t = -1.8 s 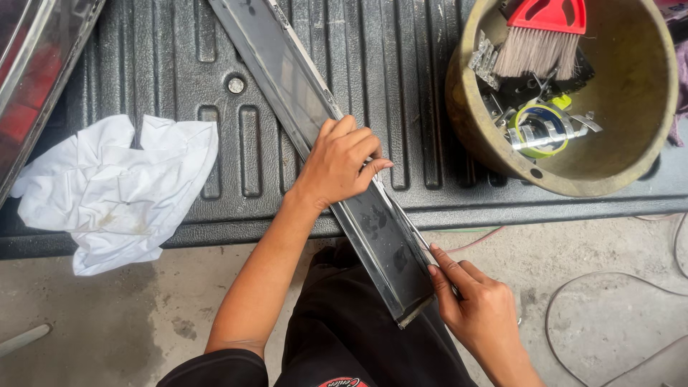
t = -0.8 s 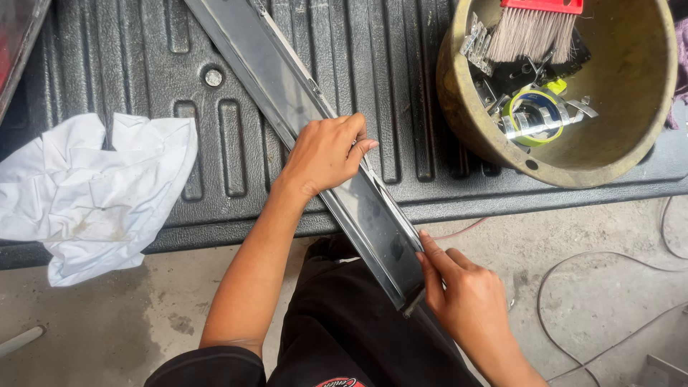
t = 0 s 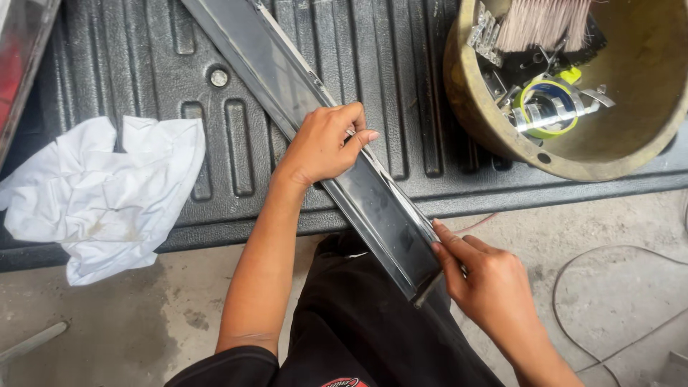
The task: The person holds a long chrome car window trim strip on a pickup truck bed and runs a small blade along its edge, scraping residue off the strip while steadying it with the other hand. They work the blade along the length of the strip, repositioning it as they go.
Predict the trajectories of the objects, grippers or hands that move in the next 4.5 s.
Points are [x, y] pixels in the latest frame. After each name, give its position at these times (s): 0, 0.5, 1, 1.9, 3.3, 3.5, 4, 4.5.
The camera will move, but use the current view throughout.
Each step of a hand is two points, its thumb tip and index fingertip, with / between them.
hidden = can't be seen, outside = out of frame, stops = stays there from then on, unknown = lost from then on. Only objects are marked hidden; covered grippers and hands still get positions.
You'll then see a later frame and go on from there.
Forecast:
thin metal scraper blade with dark handle: [426, 220] [426, 211] [421, 201] [426, 209] [429, 194] [429, 189] [423, 188] [424, 186]
left hand: [375, 134]/[354, 134] [371, 127]/[350, 127] [367, 116]/[346, 118] [363, 109]/[344, 113] [366, 104]/[348, 110] [367, 106]/[350, 109] [363, 102]/[346, 106] [365, 106]/[347, 112]
right hand: [435, 245]/[432, 218] [433, 232]/[430, 207] [435, 231]/[428, 206] [436, 230]/[432, 206] [440, 213]/[435, 190] [441, 215]/[436, 191] [435, 213]/[431, 190] [435, 210]/[431, 185]

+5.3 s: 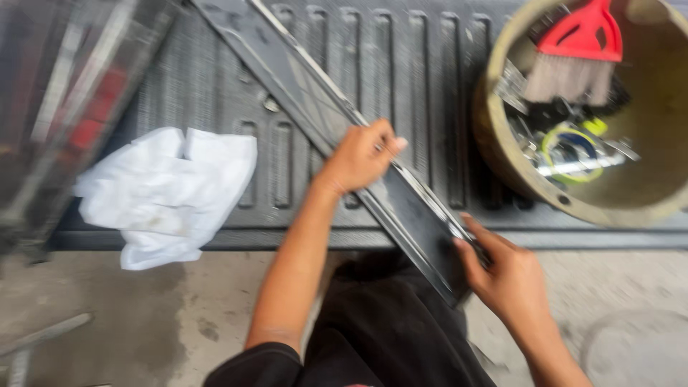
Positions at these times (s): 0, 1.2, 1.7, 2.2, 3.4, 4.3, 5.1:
long dark window trim strip with chrome edge: [339, 140] [331, 138] [326, 130] [324, 117] [325, 130] stops
thin metal scraper blade with dark handle: [453, 218] [405, 262] [394, 225] [399, 238] [404, 220] [405, 219] [404, 214]
left hand: [406, 139]/[388, 143] [390, 190]/[369, 180] [352, 157]/[340, 152] [356, 134]/[348, 128] [355, 132]/[346, 126] [355, 127]/[344, 126] [355, 122]/[343, 121]
right hand: [459, 243]/[467, 217] [405, 299]/[407, 288] [387, 254]/[390, 251] [405, 261]/[406, 237] [414, 252]/[410, 223] [413, 248]/[408, 221] [412, 243]/[409, 215]

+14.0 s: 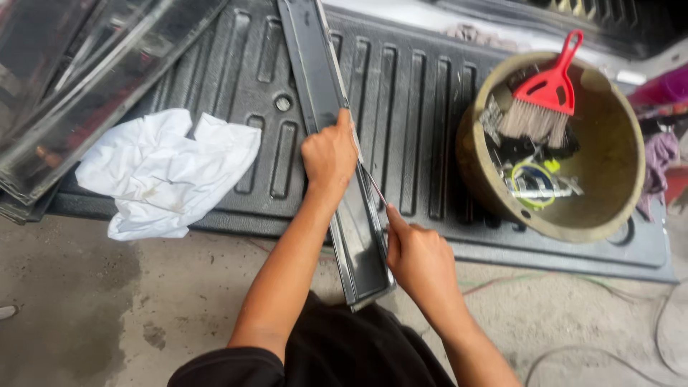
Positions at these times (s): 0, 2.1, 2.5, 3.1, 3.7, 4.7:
long dark window trim strip with chrome edge: [330, 131] hidden hidden [317, 121] [318, 125] [324, 134]
thin metal scraper blade with dark handle: [385, 202] hidden hidden [376, 195] [381, 196] [395, 213]

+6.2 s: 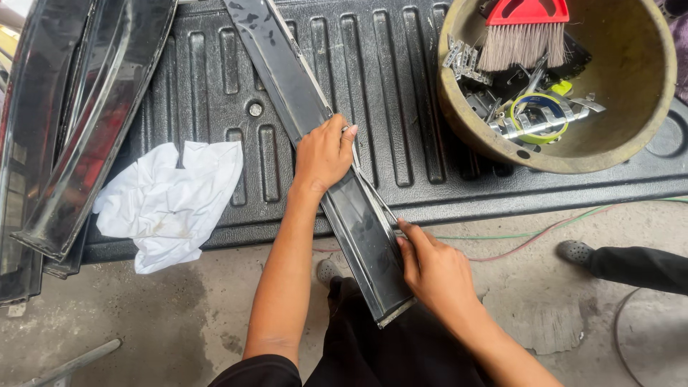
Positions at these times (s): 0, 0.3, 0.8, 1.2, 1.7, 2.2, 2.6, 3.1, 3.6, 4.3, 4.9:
thin metal scraper blade with dark handle: [392, 216] [393, 207] [393, 204] [399, 205] [397, 205] [394, 200] [408, 208] [394, 200] [397, 206] [387, 199] [403, 202]
left hand: [353, 126]/[343, 131] [352, 124]/[341, 128] [349, 119]/[338, 128] stops
right hand: [402, 243]/[401, 224] [402, 235]/[402, 217] [404, 233]/[402, 213] [407, 224]/[402, 205] [407, 229]/[401, 208] [406, 230]/[402, 206] [415, 233]/[412, 210] [404, 229]/[402, 208] [407, 230]/[403, 207] [399, 223]/[392, 204] [411, 222]/[405, 202]

